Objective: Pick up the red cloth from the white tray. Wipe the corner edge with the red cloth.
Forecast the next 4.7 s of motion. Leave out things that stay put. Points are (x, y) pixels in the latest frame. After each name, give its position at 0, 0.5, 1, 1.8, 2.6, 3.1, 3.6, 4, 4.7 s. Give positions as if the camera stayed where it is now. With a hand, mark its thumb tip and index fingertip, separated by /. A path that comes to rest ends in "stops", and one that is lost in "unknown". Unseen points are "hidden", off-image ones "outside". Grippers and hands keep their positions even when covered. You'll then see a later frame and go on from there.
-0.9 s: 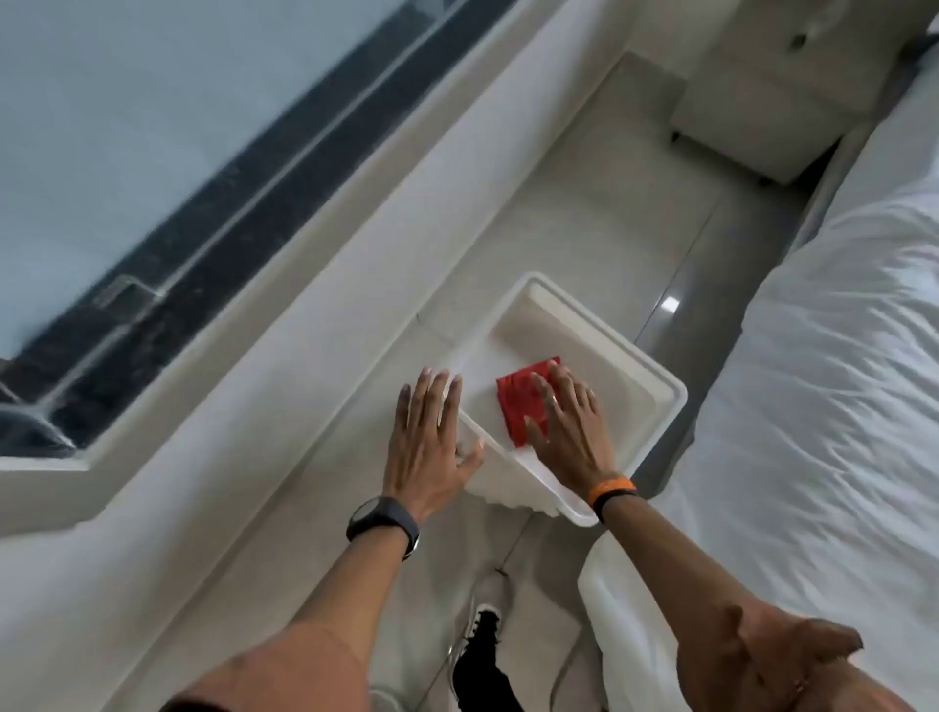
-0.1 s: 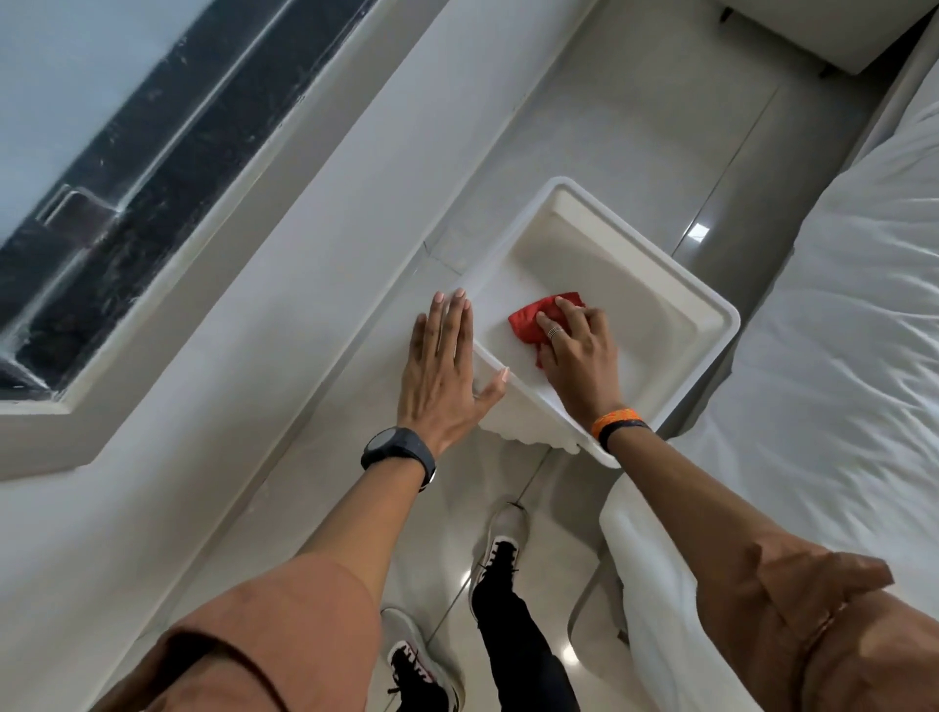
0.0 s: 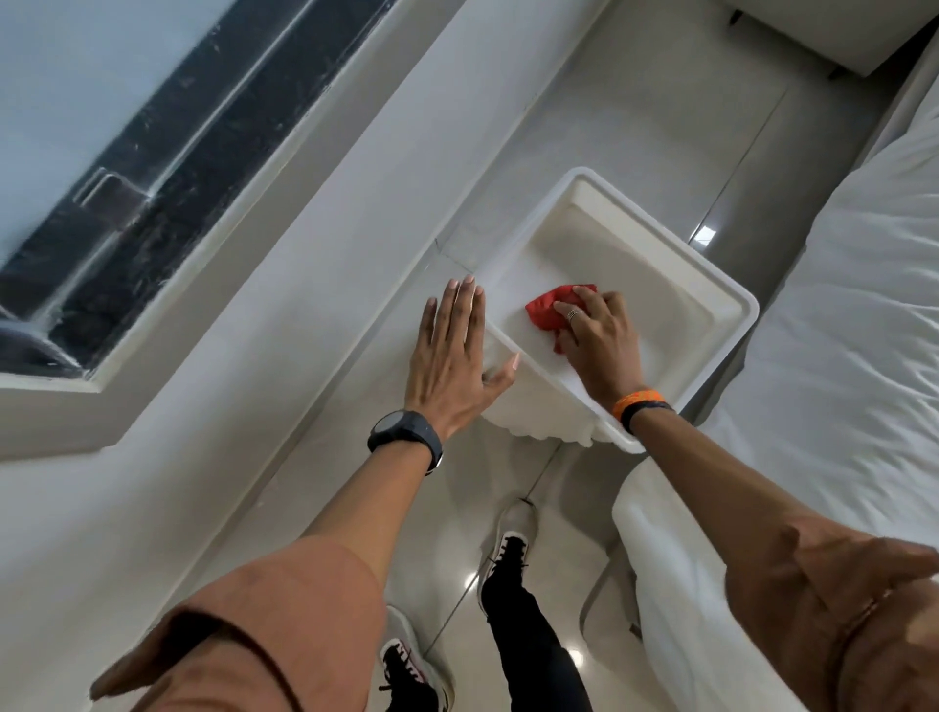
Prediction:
red cloth: (559, 308) (370, 453) (306, 511) (290, 475) (316, 436) (285, 480) (261, 510) (282, 483) (282, 477)
left hand: (511, 355)/(471, 290) (290, 508)/(265, 443) (250, 548)/(242, 498) (234, 511)/(262, 474) (233, 511)/(261, 474) (236, 509)/(261, 474) (235, 510)/(260, 472) (238, 508)/(265, 467) (242, 501)/(267, 466)
right hand: (575, 341)/(570, 310) (381, 468)/(383, 448) (312, 523)/(311, 508) (290, 487)/(291, 466) (308, 446)/(314, 429) (281, 477)/(288, 465) (259, 527)/(254, 512) (274, 495)/(277, 483) (277, 489)/(280, 474)

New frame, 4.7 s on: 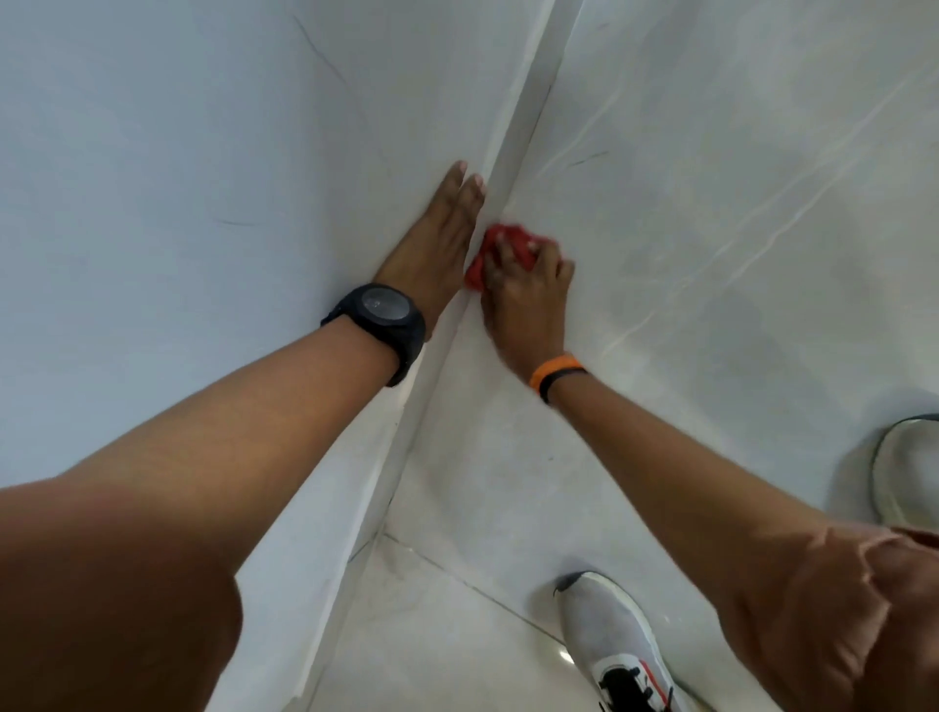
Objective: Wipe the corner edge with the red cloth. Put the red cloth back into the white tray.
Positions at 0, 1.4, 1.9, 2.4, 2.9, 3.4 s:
red cloth: (506, 252) (542, 178) (452, 403) hidden hidden hidden
right hand: (501, 282)/(497, 250) (527, 217)/(522, 178) (477, 429)/(459, 428) unknown

